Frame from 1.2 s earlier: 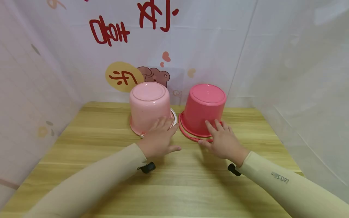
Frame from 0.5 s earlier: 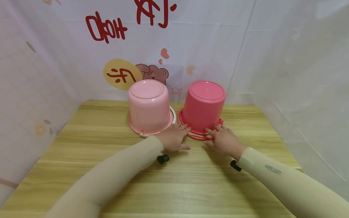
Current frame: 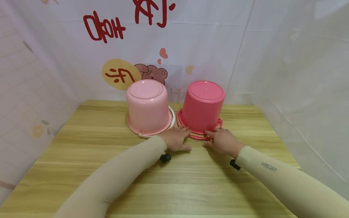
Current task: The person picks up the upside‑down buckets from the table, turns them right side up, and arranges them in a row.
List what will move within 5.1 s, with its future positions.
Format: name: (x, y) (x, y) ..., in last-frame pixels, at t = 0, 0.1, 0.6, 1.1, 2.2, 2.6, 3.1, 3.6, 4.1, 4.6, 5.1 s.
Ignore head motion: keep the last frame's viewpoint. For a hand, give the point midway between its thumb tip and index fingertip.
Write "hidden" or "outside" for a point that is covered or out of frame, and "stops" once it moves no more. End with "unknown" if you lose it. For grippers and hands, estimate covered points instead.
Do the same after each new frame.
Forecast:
dark pink plastic bucket: (201, 108) (201, 108) (201, 108) (201, 108) (201, 108) (201, 109) (202, 108) (203, 106) (204, 105) (204, 102) (204, 98)
right hand: (205, 139) (205, 139) (205, 141) (206, 141) (206, 143) (206, 143) (206, 140) (209, 137) (210, 135) (212, 128) (211, 119)

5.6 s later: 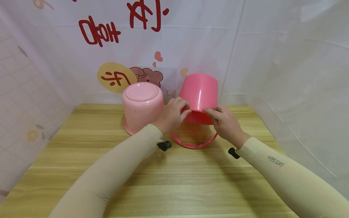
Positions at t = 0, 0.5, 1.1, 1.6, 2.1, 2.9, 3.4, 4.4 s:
dark pink plastic bucket: (198, 100) (196, 108) (192, 118) (194, 115) (194, 112) (197, 112) (195, 118) (195, 115)
left hand: (190, 110) (189, 105) (187, 97) (182, 96) (175, 99) (174, 111) (174, 111) (182, 111)
right hand: (207, 114) (207, 107) (207, 103) (212, 94) (212, 90) (216, 94) (218, 101) (213, 114)

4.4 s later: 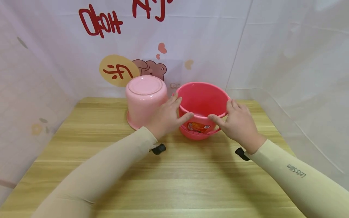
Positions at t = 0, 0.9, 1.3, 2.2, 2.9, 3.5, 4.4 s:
dark pink plastic bucket: (202, 110) (201, 106) (201, 104) (200, 101) stops
left hand: (188, 106) (190, 101) (190, 99) (190, 95) (190, 93) (190, 91) (176, 115)
right hand: (220, 109) (219, 101) (219, 100) (219, 96) unknown

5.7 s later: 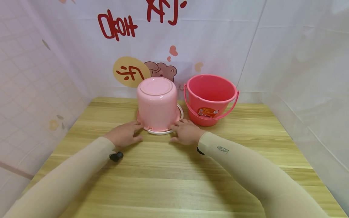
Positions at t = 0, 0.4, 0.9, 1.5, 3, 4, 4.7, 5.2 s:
light pink plastic bucket: (158, 105) (158, 105) (158, 105) (158, 105) (160, 102) (158, 95) (158, 91) (158, 95)
left hand: (143, 132) (144, 133) (145, 133) (144, 134) (142, 126) (141, 115) (140, 106) (138, 106)
right hand: (169, 134) (169, 136) (169, 136) (170, 135) (167, 132) (167, 118) (164, 111) (164, 109)

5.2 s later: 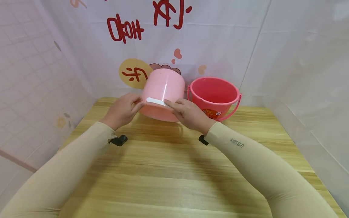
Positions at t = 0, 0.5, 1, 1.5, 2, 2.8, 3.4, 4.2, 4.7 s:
light pink plastic bucket: (162, 96) (162, 98) (162, 105) (161, 113) (161, 114) (161, 111) (158, 109) (157, 105) (156, 105)
left hand: (143, 105) (149, 103) (150, 100) (150, 97) (149, 96) (143, 91) (140, 88) (135, 92) (134, 91)
right hand: (168, 109) (169, 107) (170, 102) (171, 101) (172, 97) (179, 90) (179, 97) stops

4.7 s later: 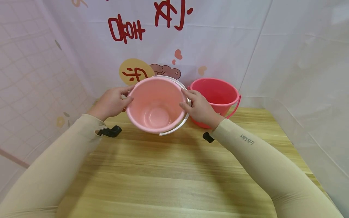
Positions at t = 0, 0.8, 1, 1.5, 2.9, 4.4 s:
left hand: (135, 91) (135, 89) (136, 94) (136, 99) (139, 96) (143, 94)
right hand: (180, 96) (179, 100) (179, 101) (177, 102) (173, 98) (173, 97)

